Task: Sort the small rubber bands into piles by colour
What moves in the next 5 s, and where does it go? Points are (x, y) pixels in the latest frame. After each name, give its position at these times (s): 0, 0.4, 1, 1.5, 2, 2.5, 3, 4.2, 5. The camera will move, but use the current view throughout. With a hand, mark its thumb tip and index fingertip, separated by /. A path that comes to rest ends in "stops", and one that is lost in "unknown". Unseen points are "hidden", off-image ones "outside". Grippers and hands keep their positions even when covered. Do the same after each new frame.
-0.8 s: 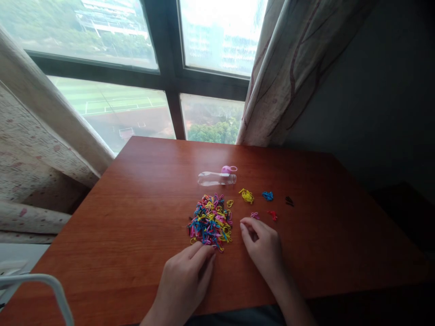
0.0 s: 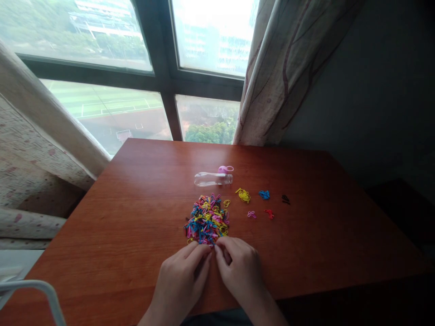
blue rubber band: hidden (213, 246) (218, 247) (271, 199) hidden hidden hidden hidden hidden
yellow rubber band: hidden hidden hidden hidden hidden hidden (224, 226) (248, 193) hidden
left hand: (208, 255)/(212, 255) (208, 255)/(212, 255) (207, 255)/(213, 255) (208, 256)/(212, 253) (209, 255)/(214, 254) (219, 244)/(224, 240) (219, 237)/(222, 242) (245, 188)/(247, 190) (208, 245)/(214, 244)
right hand: (222, 247)/(218, 253) (220, 247)/(216, 252) (223, 248)/(220, 253) (274, 202)/(274, 206) (270, 206)/(268, 209) (252, 226)/(249, 229) (252, 226)/(249, 229) (252, 227)/(248, 229) (247, 231)/(242, 233)

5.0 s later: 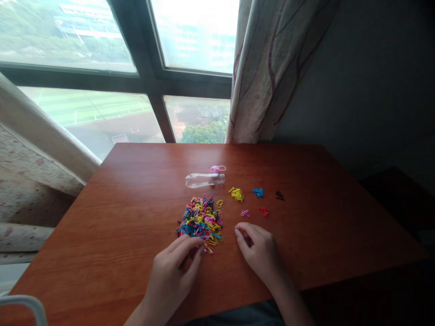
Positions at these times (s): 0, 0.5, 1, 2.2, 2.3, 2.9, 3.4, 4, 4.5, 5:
left hand: (199, 249)/(205, 248) (196, 257)/(204, 253) (197, 256)/(204, 253) (198, 256)/(205, 255) (199, 258)/(207, 255) (214, 248)/(221, 249) (230, 224)/(230, 229) (235, 190)/(235, 191) (209, 245)/(214, 246) (199, 261)/(207, 256)
right hand: (240, 232)/(235, 234) (225, 241)/(221, 242) (225, 239)/(222, 241) (259, 208)/(258, 209) (252, 218)/(249, 219) (245, 227)/(241, 229) (245, 227)/(241, 228) (246, 228)/(241, 229) (246, 228)/(240, 230) (231, 239)/(226, 243)

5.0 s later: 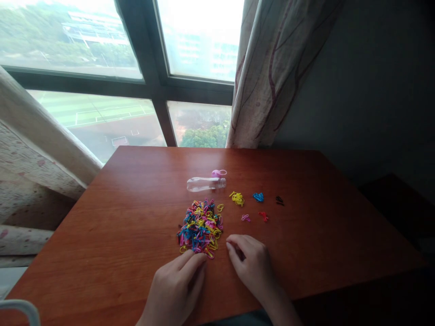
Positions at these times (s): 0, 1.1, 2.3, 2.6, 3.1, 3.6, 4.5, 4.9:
red rubber band: (209, 255) (208, 254) (248, 228) (264, 218) (264, 219) hidden hidden hidden
left hand: (200, 266)/(207, 261) (198, 262)/(204, 258) (200, 263)/(207, 259) (201, 263)/(206, 259) (201, 264)/(206, 259) (200, 263)/(205, 258) (205, 261)/(210, 252) (211, 259)/(215, 259)
right hand: (232, 244)/(227, 247) (214, 255)/(209, 256) (256, 234)/(251, 233) (270, 223)/(266, 221) (270, 223)/(266, 219) (242, 243)/(235, 243) stops

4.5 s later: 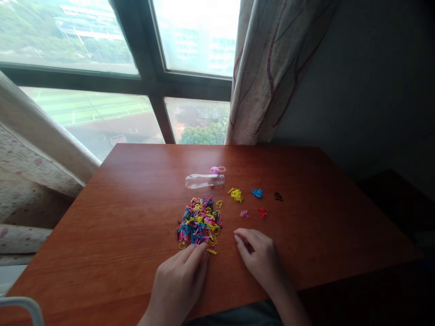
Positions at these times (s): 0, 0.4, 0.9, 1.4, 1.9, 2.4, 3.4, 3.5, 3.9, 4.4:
yellow rubber band: (211, 251) (214, 251) (227, 220) (237, 191) hidden hidden hidden hidden hidden hidden
pink rubber band: hidden hidden hidden hidden hidden (210, 250) (210, 250) (210, 250) (219, 258) (244, 217)
left hand: (204, 257)/(209, 248) (210, 255)/(214, 255) (222, 222)/(224, 224) (234, 190)/(233, 194) (207, 243)/(212, 243) (193, 258)/(201, 256) stops
right hand: (239, 237)/(234, 237) (239, 237)/(234, 236) (239, 237)/(234, 237) (241, 236)/(234, 235) (239, 239)/(233, 238) (221, 249)/(216, 251) (219, 251)/(216, 258) (219, 252)/(216, 259) (227, 260)/(226, 268) (250, 220)/(247, 219)

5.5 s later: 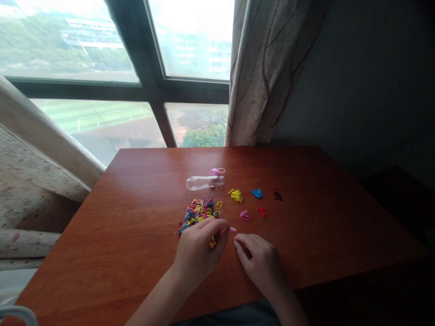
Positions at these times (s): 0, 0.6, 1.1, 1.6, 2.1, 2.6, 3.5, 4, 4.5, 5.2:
pink rubber band: (232, 229) (242, 215) hidden hidden hidden hidden hidden hidden hidden hidden
black rubber band: hidden hidden hidden hidden (220, 238) (251, 220) (279, 197) hidden hidden hidden
left hand: (225, 230)/(229, 232) (232, 219)/(234, 222) (200, 264)/(207, 265) (202, 262)/(208, 263) (201, 263)/(208, 264) (202, 262)/(208, 263) (202, 262)/(208, 263) (198, 256)/(203, 253) (212, 249)/(212, 249) (211, 249)/(214, 249)
right hand: (240, 242)/(234, 244) (241, 241)/(234, 244) (233, 237)/(228, 238) (226, 232)/(222, 235) (226, 241)/(224, 245) (256, 226)/(254, 226) (284, 199)/(282, 199) (242, 235)/(237, 235) (236, 240)/(231, 241) (236, 240)/(231, 241)

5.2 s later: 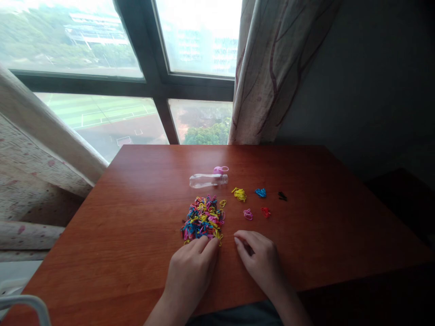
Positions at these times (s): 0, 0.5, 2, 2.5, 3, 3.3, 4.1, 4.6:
yellow rubber band: (218, 238) (221, 225) hidden hidden hidden hidden hidden hidden
pink rubber band: hidden hidden hidden (209, 241) (208, 244) (211, 244) (249, 216) (248, 215)
left hand: (214, 248)/(217, 247) (218, 229)/(221, 228) (193, 256)/(200, 250) (193, 255)/(201, 251) (193, 255)/(201, 251) (193, 254)/(201, 251) stops
right hand: (239, 239)/(234, 240) (239, 238)/(234, 239) (221, 245)/(216, 246) (215, 243)/(209, 244) (216, 245)/(211, 247) (218, 246)/(213, 248) (254, 221)/(252, 220) (251, 227)/(246, 226)

